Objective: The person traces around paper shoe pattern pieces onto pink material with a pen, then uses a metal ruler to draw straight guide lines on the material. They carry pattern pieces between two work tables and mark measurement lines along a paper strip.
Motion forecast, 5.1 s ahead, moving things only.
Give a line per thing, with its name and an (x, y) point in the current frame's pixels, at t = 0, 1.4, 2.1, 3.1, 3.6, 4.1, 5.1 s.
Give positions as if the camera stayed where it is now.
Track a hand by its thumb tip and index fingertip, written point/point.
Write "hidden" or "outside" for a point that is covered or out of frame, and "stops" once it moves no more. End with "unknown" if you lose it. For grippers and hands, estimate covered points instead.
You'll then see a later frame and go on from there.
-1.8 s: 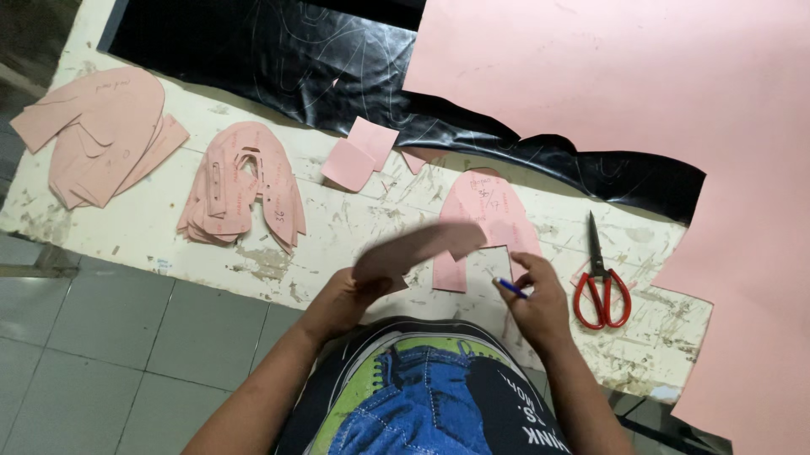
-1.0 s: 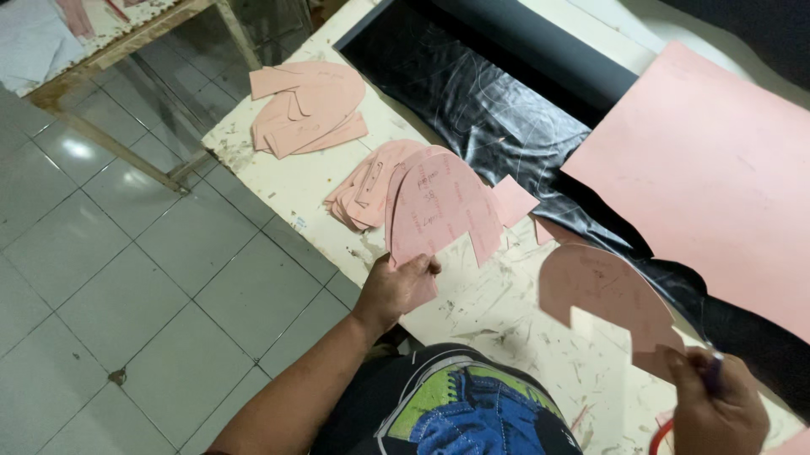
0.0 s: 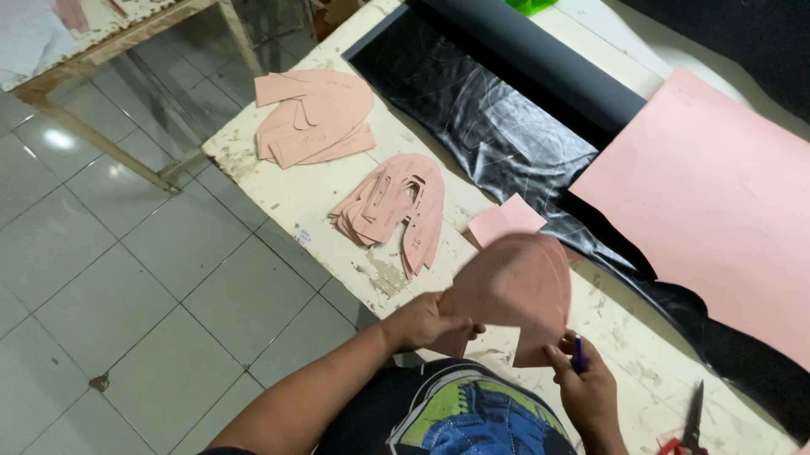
blue pen: (578, 353) (500, 279) (378, 177) (403, 147) (384, 159) (376, 170) outside
stack of pink U-shaped pattern pieces: (509, 288) (443, 205) (355, 104) (388, 69) (365, 88) (364, 90) outside
stack of peach shoe-upper patterns: (314, 116) (314, 116) (329, 116) (328, 138) (345, 138) (330, 139) (143, 77)
left hand: (468, 320)/(479, 314) (318, 197)/(318, 187) (273, 48)/(269, 18) (263, 102)/(262, 90) (277, 108)/(274, 84) (273, 91)/(280, 91) (1, 5)/(49, 15)
right hand: (550, 348)/(559, 333) (474, 285)/(473, 280) (354, 174)/(365, 174) (386, 143)/(394, 144) (361, 158)/(370, 158) (358, 162)/(368, 168) outside

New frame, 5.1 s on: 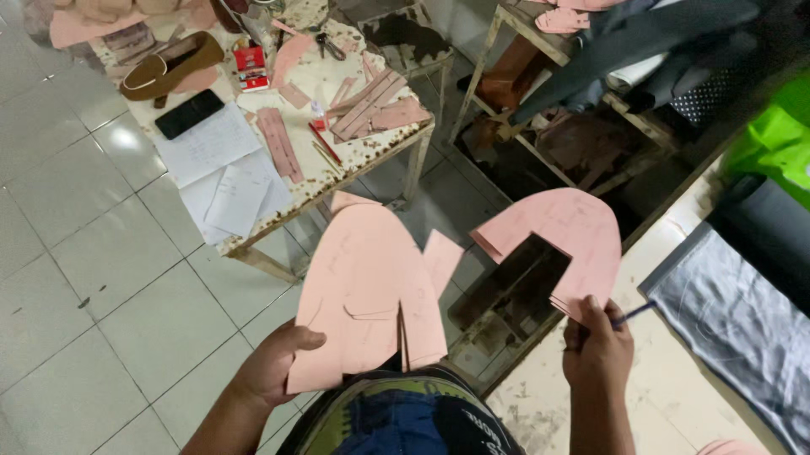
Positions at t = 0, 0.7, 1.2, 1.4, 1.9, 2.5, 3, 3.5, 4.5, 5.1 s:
blue pen: (632, 313) (574, 24) outside outside (478, 59) (178, 220) (145, 248) (5, 153) (114, 106) (129, 144)
stack of pink U-shaped pattern pieces: (567, 234) outside outside outside outside hidden hidden hidden hidden hidden
stack of peach shoe-upper patterns: (370, 291) (239, 173) (256, 115) (268, 113) (267, 124) (120, 306) (55, 306) outside (133, 88) (163, 126)
stack of tan numbered insole templates: hidden outside outside outside outside outside outside outside outside (164, 10)
left hand: (314, 334)/(348, 315) (251, 212)/(231, 214) (280, 148)/(256, 152) (288, 155)/(267, 162) (268, 164)/(267, 174) (146, 377)/(151, 369) (56, 368)/(67, 366) outside outside outside
right hand: (591, 300)/(591, 295) (546, 13)/(546, 19) outside outside (549, 4)/(546, 8) (165, 230)/(149, 210) (121, 269)/(145, 272) outside (98, 134)/(96, 101) (126, 129)/(152, 136)

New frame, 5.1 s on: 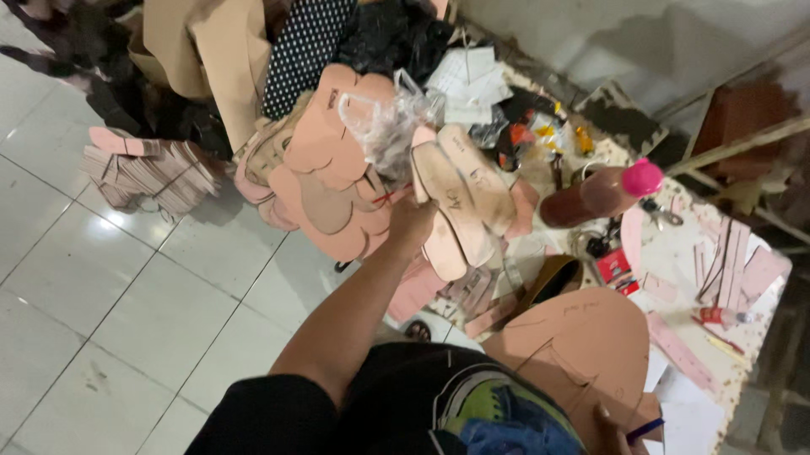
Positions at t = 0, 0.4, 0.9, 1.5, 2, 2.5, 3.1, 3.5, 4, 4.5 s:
blue pen: (644, 430) (590, 429) outside outside outside (581, 400) (437, 343) (474, 392) outside outside
stack of peach shoe-upper patterns: (580, 360) (541, 365) (536, 387) outside (663, 402) stops
stack of tan numbered insole templates: (462, 196) (430, 182) (448, 198) stops
bundle of pink paper strips: (415, 291) (415, 291) (415, 291) (423, 296) (441, 305) (453, 277) (448, 241) (450, 279) (446, 312) (516, 421)
long pink marked paper strip: hidden hidden hidden hidden hidden (439, 321) (439, 321) (476, 317) (516, 454) outside
left hand: (438, 201)/(434, 196) (389, 163)/(395, 168) (389, 272)/(374, 267) (423, 288)/(413, 285) (431, 299)/(428, 303) (425, 268)/(437, 276) (407, 247)/(422, 251) (432, 282)/(443, 278) (426, 322)/(416, 300) outside
right hand: (601, 400)/(604, 388) (552, 406)/(552, 399) (537, 427)/(538, 428) outside (664, 444)/(648, 439) (556, 378)/(552, 372) (408, 338)/(402, 325) (444, 380)/(442, 372) outside outside

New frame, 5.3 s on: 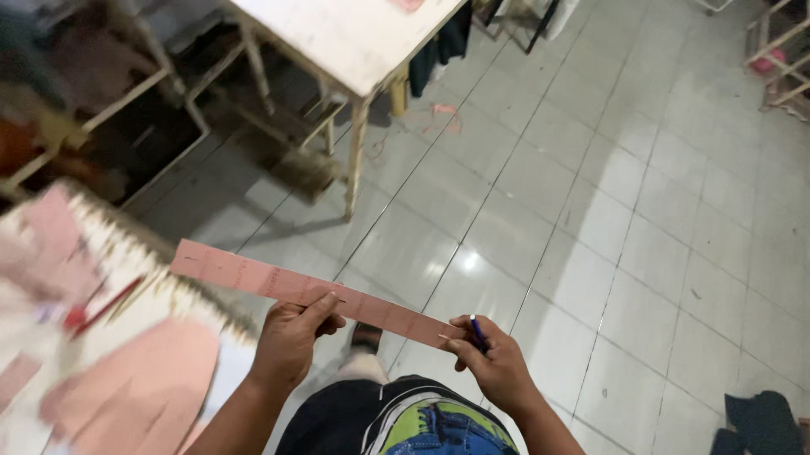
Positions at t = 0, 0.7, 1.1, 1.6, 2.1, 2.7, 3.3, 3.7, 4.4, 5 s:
blue pen: (478, 334) (569, 136) (626, 17) outside outside outside outside outside outside outside
long pink marked paper strip: (316, 294) (509, 60) outside outside outside outside outside outside outside outside
left hand: (331, 297)/(343, 304) (528, 80)/(531, 88) outside outside outside outside outside unknown
right hand: (455, 346)/(453, 328) (560, 138)/(554, 133) (616, 17)/(611, 18) outside outside outside outside outside outside outside

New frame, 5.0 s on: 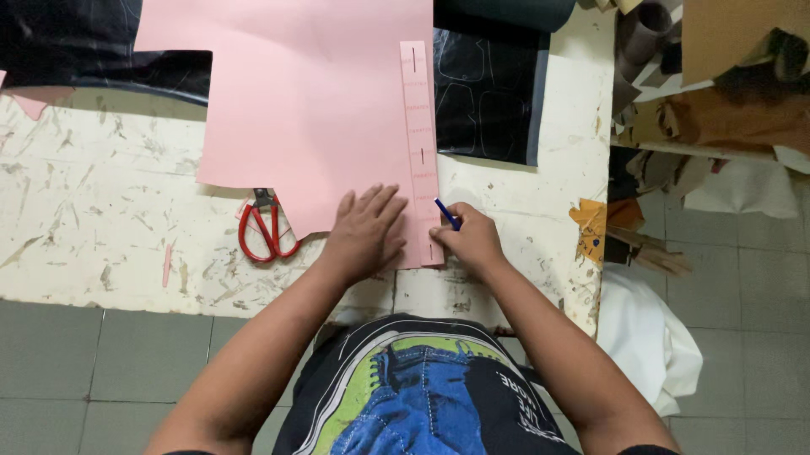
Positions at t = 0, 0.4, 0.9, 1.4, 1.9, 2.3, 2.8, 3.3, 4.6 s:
blue pen: (448, 215) (452, 232) (449, 225) (451, 226) (450, 227) (451, 227) (446, 227) (447, 226) (483, 37)
left hand: (403, 241)/(402, 194) (420, 246)/(420, 184) (421, 250)/(418, 183) (428, 251)/(419, 183) (427, 249)/(422, 181) (428, 251)/(422, 184) (423, 246)/(421, 186) (424, 176)/(422, 93) (423, 173)/(427, 79)
right hand: (423, 225)/(438, 212) (432, 237)/(437, 207) (436, 230)/(433, 209) (435, 227)/(434, 203) (435, 227)/(433, 200) (437, 229)/(436, 205) (436, 234)/(435, 200) (441, 238)/(437, 207) (460, 46)/(454, 48)

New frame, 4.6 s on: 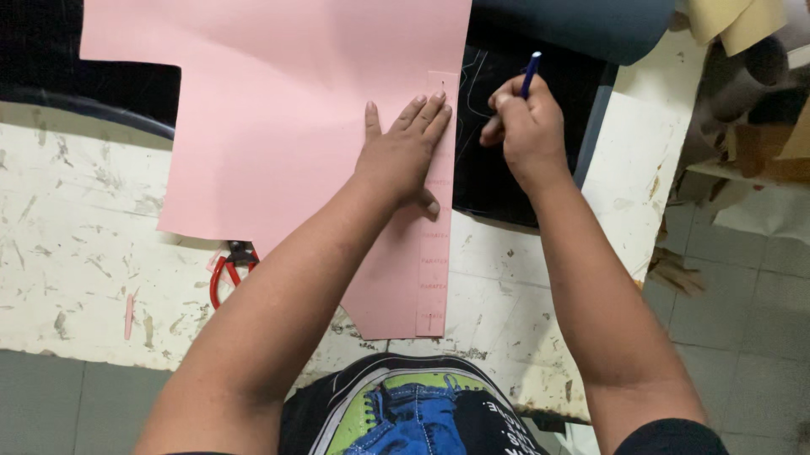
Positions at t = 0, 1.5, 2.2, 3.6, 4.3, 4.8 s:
blue pen: (528, 78) (483, 225) (463, 258) (459, 256) (527, 111) (482, 62)
right hand: (495, 87)/(487, 85) (467, 227)/(470, 222) (440, 287)/(460, 248) (436, 279)/(460, 245) (525, 104)/(515, 100) (470, 48)/(466, 46)

